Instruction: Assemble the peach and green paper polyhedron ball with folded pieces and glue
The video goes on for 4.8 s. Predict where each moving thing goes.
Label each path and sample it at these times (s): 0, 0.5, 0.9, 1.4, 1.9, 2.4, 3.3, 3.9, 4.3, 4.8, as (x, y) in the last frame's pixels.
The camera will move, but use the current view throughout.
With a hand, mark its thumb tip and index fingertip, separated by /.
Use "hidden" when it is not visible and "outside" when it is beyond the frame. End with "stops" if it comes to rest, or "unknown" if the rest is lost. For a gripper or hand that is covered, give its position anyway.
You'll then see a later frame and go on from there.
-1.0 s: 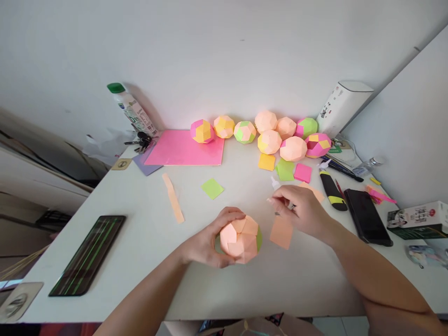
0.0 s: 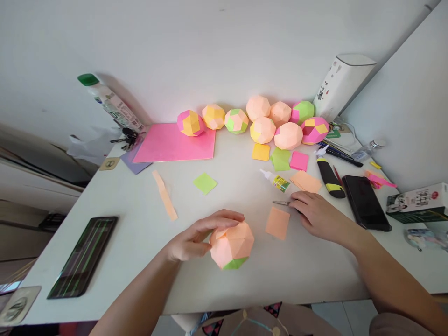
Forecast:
peach and green paper ball: (232, 245) (242, 252) (249, 270) (246, 248) (244, 241) (243, 242) (241, 245) (234, 233) stops
black-handled scissors: (290, 204) (292, 207) (299, 209) (294, 228) (276, 242) (274, 243) (273, 244) (272, 228) (268, 221) (293, 233)
left hand: (213, 250)/(237, 225) (225, 254)/(250, 241) (247, 320)/(264, 251) (243, 270)/(254, 232) (243, 262)/(254, 233) (241, 265)/(254, 235) (239, 269)/(249, 247) (226, 230)/(237, 218) stops
right hand: (302, 212)/(289, 209) (300, 209)/(295, 210) (308, 212)/(299, 210) (276, 230)/(277, 225) (257, 243)/(256, 227) (256, 243)/(254, 228) (254, 243)/(252, 232) (282, 236)/(267, 222) (277, 222)/(260, 223) (276, 229)/(261, 214)

